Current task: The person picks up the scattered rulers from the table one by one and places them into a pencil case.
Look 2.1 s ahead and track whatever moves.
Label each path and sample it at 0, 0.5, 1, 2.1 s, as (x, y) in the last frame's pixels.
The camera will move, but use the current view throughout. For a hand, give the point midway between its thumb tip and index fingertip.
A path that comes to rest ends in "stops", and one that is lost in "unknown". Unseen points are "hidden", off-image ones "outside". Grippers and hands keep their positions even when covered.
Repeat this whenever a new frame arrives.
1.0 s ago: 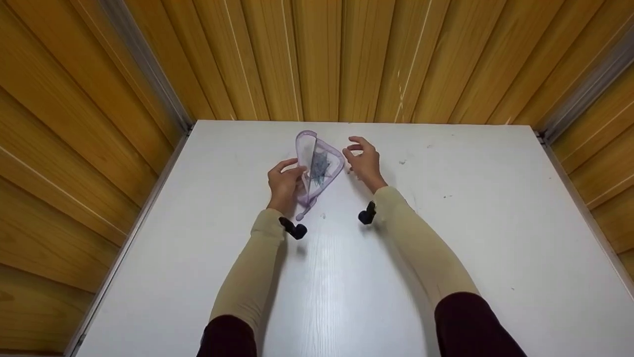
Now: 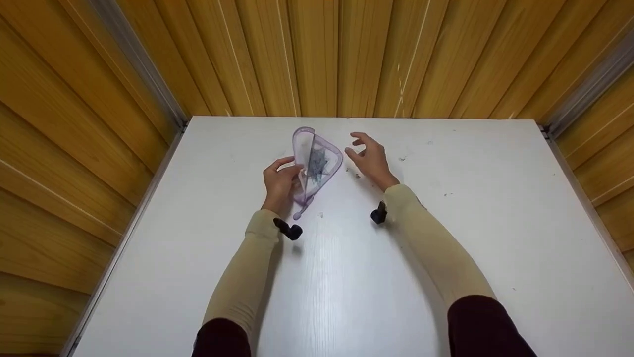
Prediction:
right hand: (353, 145) (357, 148) (376, 154) (415, 159)

